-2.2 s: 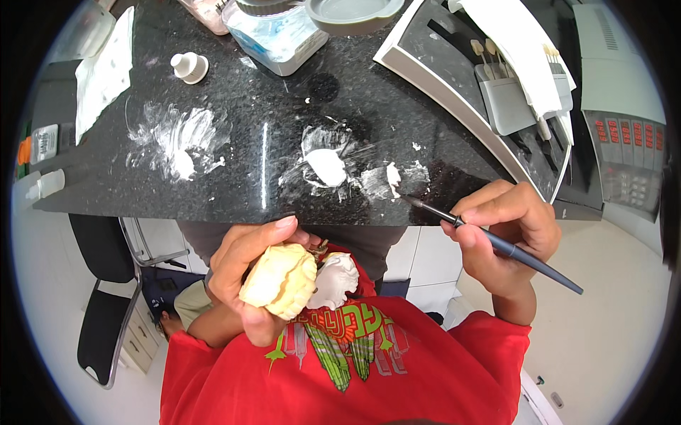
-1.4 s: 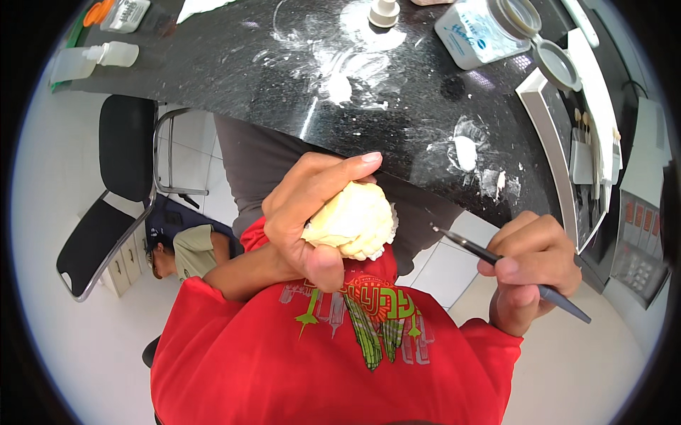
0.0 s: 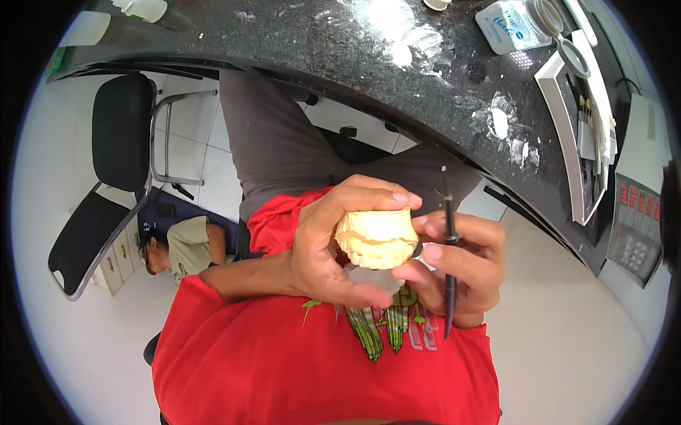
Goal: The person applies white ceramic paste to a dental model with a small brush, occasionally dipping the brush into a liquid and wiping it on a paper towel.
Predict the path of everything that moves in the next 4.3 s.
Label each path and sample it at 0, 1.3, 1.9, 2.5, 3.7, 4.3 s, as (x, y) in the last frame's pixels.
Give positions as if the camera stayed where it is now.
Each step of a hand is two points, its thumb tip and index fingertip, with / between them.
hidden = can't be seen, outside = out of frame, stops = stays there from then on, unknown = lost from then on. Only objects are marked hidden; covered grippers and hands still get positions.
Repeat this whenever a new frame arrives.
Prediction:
yellow dental model on hinged articulator: (377, 242) (355, 177) (357, 175) (357, 174) hidden (357, 174)
small brush with dark blue handle: (450, 255) (483, 238) (480, 232) (479, 231) (475, 236) (480, 231)
left hand: (362, 321)/(394, 193) (396, 188)/(376, 132) (390, 174)/(372, 129) (393, 177)/(374, 127) unknown
right hand: (382, 269)/(421, 250) (451, 243)/(473, 222) (450, 234)/(472, 217) (448, 236)/(471, 217) (441, 240)/(467, 222) (451, 235)/(473, 219)

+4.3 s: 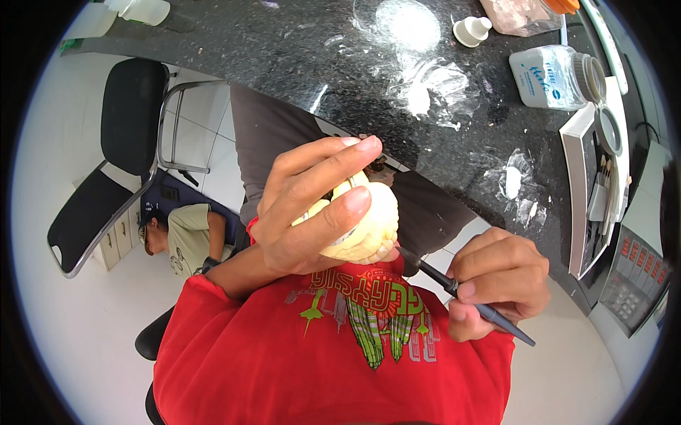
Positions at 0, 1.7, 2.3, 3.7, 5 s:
yellow dental model on hinged articulator: (353, 221) hidden (351, 221) (374, 256) (377, 234)
small brush with dark blue handle: (466, 295) (461, 296) (478, 298) (556, 282) (565, 277)
right hand: (439, 291)/(461, 285) (432, 291)/(453, 283) (440, 308)/(484, 298) (540, 250)/(554, 251) (551, 258)/(564, 254)

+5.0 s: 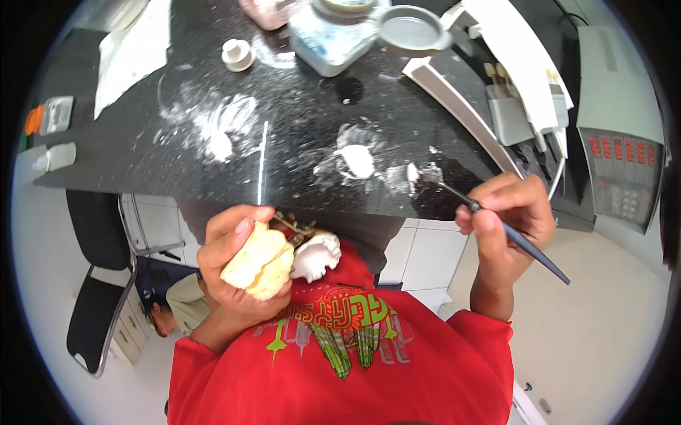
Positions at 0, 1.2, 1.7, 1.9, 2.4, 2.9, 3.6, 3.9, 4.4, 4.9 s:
small brush with dark blue handle: (504, 228) (385, 298) stops
left hand: (303, 272)/(242, 224) (318, 265)/(245, 221) stops
right hand: (475, 214)/(493, 202) (353, 293)/(361, 285) (349, 296)/(359, 284) (348, 296)/(358, 283) (350, 296)/(358, 282) (349, 297)/(357, 283) (353, 297)/(362, 283) (349, 296)/(359, 281) (350, 296)/(358, 283) (354, 293)/(360, 281)

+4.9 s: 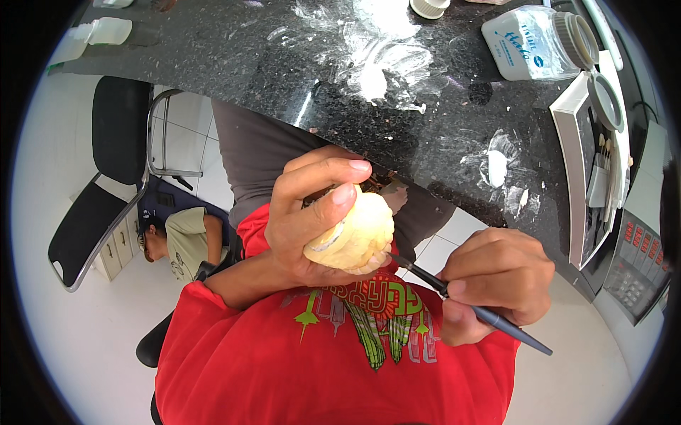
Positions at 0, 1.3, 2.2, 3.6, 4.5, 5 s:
yellow dental model on hinged articulator: (352, 231) (342, 228) (345, 229) (344, 243) (340, 288) (319, 273)
small brush with dark blue handle: (469, 304) (449, 305) (568, 287) (553, 331) (421, 304) (484, 336)
left hand: (393, 253)/(359, 191) (390, 258)/(335, 173) (391, 236)/(355, 179) (380, 256)/(355, 191) (358, 320)/(365, 266) (362, 285)/(346, 260)
right hand: (431, 294)/(455, 285) (411, 299)/(442, 287) (554, 279)/(579, 258) (504, 361)/(517, 316) (343, 316)/(388, 300) (476, 379)/(488, 317)

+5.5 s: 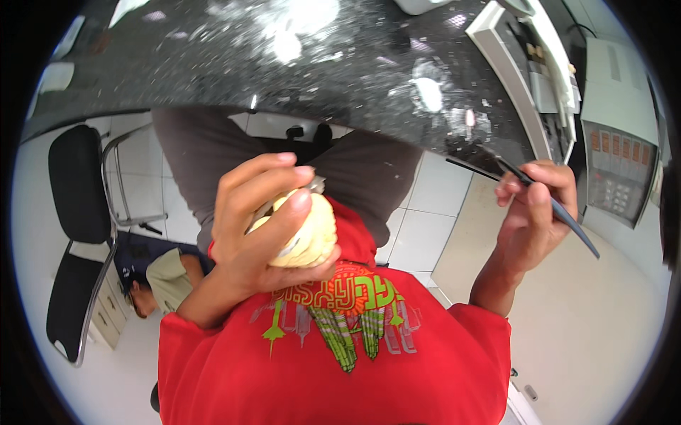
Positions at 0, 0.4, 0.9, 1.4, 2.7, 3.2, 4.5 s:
yellow dental model on hinged articulator: (298, 227) (299, 206) (293, 203) (298, 204) (302, 198) (304, 197) hidden
small brush with dark blue handle: (545, 199) (542, 180) (533, 179) (537, 180) (453, 228) stops
left hand: (335, 240)/(316, 198) (343, 228)/(309, 169) (331, 221)/(294, 165) (336, 218)/(298, 162) (365, 230)/(325, 148) (366, 233)/(327, 147) unknown
right hand: (537, 182)/(531, 167) (523, 162)/(526, 160) (513, 166)/(522, 163) (521, 173)/(529, 164) (421, 243)/(436, 217) stops

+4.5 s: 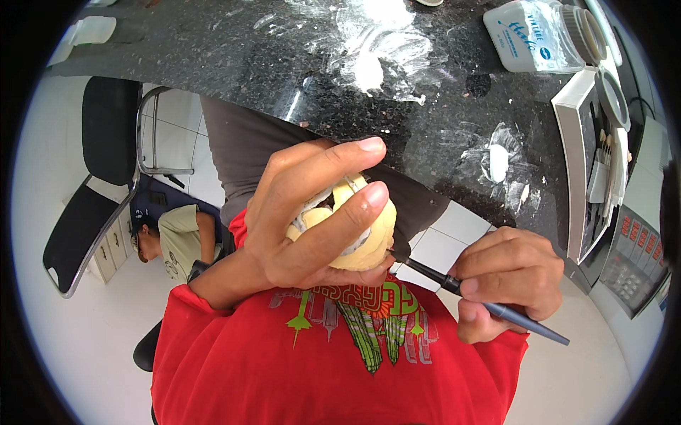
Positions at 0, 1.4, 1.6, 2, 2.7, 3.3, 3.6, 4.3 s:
yellow dental model on hinged articulator: hidden (346, 226) (347, 226) (345, 225) (342, 224) (328, 250) (337, 262) (345, 266)
small brush with dark blue handle: (479, 297) (480, 299) (479, 300) (482, 300) (542, 322) (612, 301) (504, 371) (468, 326)
folded white paper towel: (619, 148) (619, 148) (619, 148) (619, 148) (619, 148) (636, 204) (446, 249) (429, 228)
right hand: (445, 295)/(467, 286) (446, 300)/(469, 286) (447, 300)/(470, 288) (448, 300)/(470, 291) (520, 362)/(541, 327) (640, 235)/(651, 221) (469, 317)/(494, 297) (394, 289)/(404, 284)

